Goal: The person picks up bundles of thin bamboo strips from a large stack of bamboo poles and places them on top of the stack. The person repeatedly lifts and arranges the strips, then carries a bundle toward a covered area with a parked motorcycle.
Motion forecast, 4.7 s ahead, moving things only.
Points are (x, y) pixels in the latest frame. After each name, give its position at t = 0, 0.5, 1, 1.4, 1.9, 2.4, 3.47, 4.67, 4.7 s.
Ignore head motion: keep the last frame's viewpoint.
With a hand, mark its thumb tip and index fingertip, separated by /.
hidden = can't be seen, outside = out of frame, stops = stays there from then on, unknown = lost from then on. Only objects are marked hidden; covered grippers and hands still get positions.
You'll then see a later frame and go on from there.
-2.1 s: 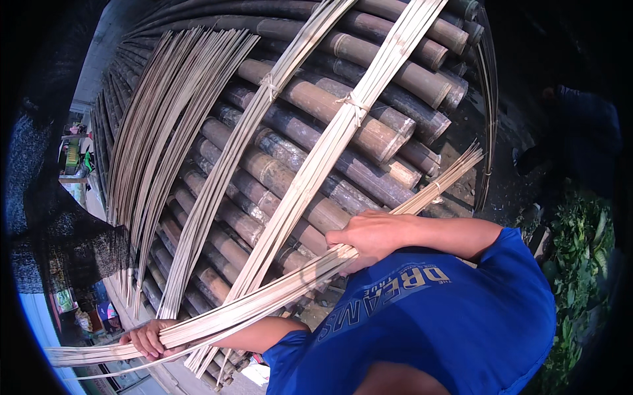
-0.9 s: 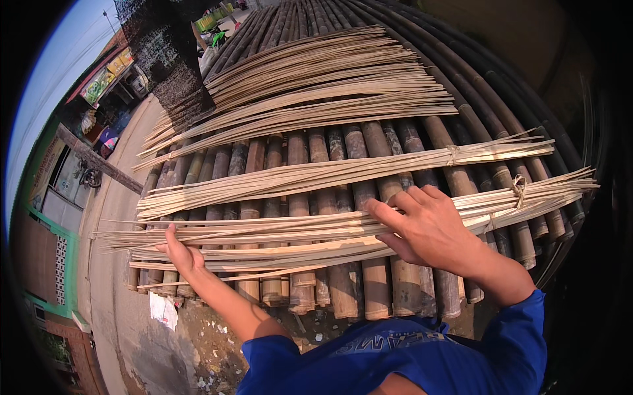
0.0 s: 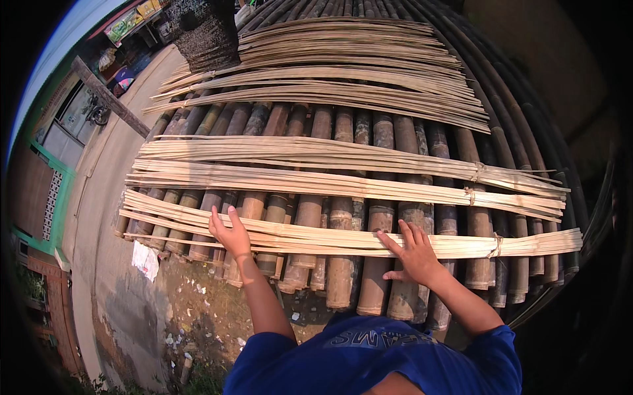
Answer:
tied bundle of pale bamboo strips: (326, 242) (318, 261) (281, 277) (301, 264) (360, 277) (430, 320) (507, 384) (567, 275) (569, 280)
tied bundle of dark bamboo strips: (521, 327) (521, 327) (521, 327) (521, 327) (521, 327) (521, 327) (521, 327) (574, 290) (578, 294)
left hand: (233, 207)/(212, 207) (218, 259)/(238, 235) (206, 265)/(219, 248) (237, 251)/(241, 229) (213, 250)/(221, 230) (254, 278)/(257, 246) outside/(546, 389) (543, 327)/(538, 324) (547, 331)/(542, 329)
right hand: (387, 267)/(382, 232) (404, 278)/(398, 256) (414, 310)/(410, 280) (414, 272)/(430, 262) (396, 284)/(422, 270) (370, 373)/(396, 338) outside/(454, 389) (535, 348)/(529, 330) (538, 355)/(531, 336)

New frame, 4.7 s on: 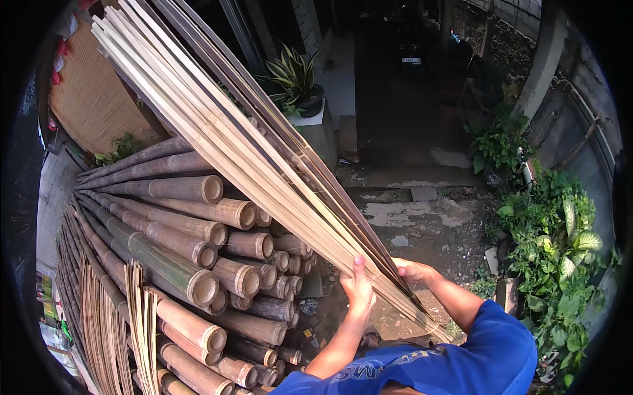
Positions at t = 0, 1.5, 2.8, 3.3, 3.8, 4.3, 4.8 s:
tied bundle of pale bamboo strips: (277, 197) (438, 95) (392, 44) (384, 37) (377, 30) (376, 22) (384, 17)
tied bundle of dark bamboo strips: (307, 168) (443, 91) (396, 41) (387, 34) (380, 28) (378, 20) (386, 16)
left hand: (355, 258)/(358, 250) (435, 105)/(436, 111) (362, 81)/(362, 82) (362, 47)/(359, 51) (348, 55)/(346, 57) (354, 22)/(354, 24) (356, 33)/(356, 34)
right hand: (401, 272)/(369, 263) (461, 126)/(453, 135) (409, 60)/(407, 64) (393, 47)/(392, 50) (383, 37)/(382, 41) (377, 26)/(377, 30) (385, 23)/(385, 25)

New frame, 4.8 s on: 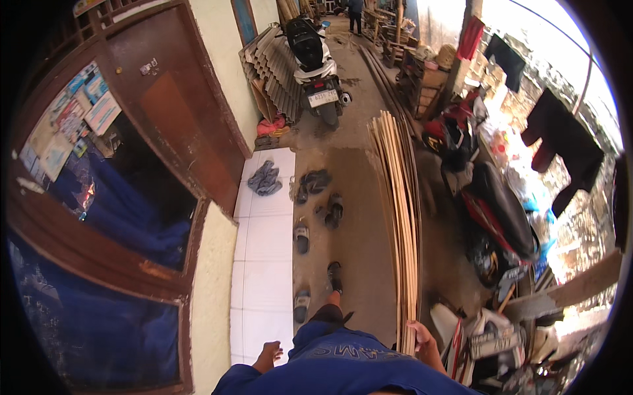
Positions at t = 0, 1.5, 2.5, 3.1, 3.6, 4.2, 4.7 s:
tied bundle of pale bamboo strips: (403, 227) (386, 58) (365, 36) (354, 27) (343, 21) (328, 9) (321, 7)
tied bundle of dark bamboo strips: (416, 225) (392, 56) (369, 35) (357, 26) (346, 21) (330, 9) (321, 7)
left hand: (280, 341)/(281, 343) (346, 78)/(344, 82) (338, 63)/(339, 65) (332, 44)/(332, 44) (326, 40)/(327, 41) (332, 10)/(329, 13) (321, 6)/(323, 7)
right hand: (410, 328)/(402, 326) (398, 76)/(395, 82) (375, 45)/(375, 48) (363, 34)/(363, 36) (351, 28)/(351, 30) (339, 17)/(340, 20) (332, 13)/(333, 14)

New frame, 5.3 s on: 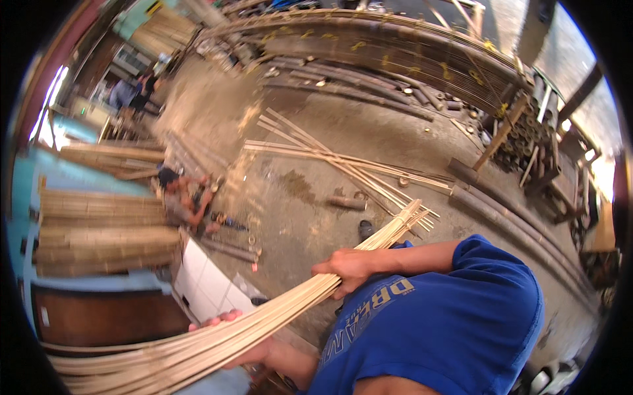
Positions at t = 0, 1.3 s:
tied bundle of pale bamboo strips: (282, 311) (480, 47)
tied bundle of dark bamboo strips: (282, 311) (476, 50)
left hand: (204, 361)/(192, 325) outside
right hand: (337, 295)/(319, 280) (479, 92)/(489, 81)

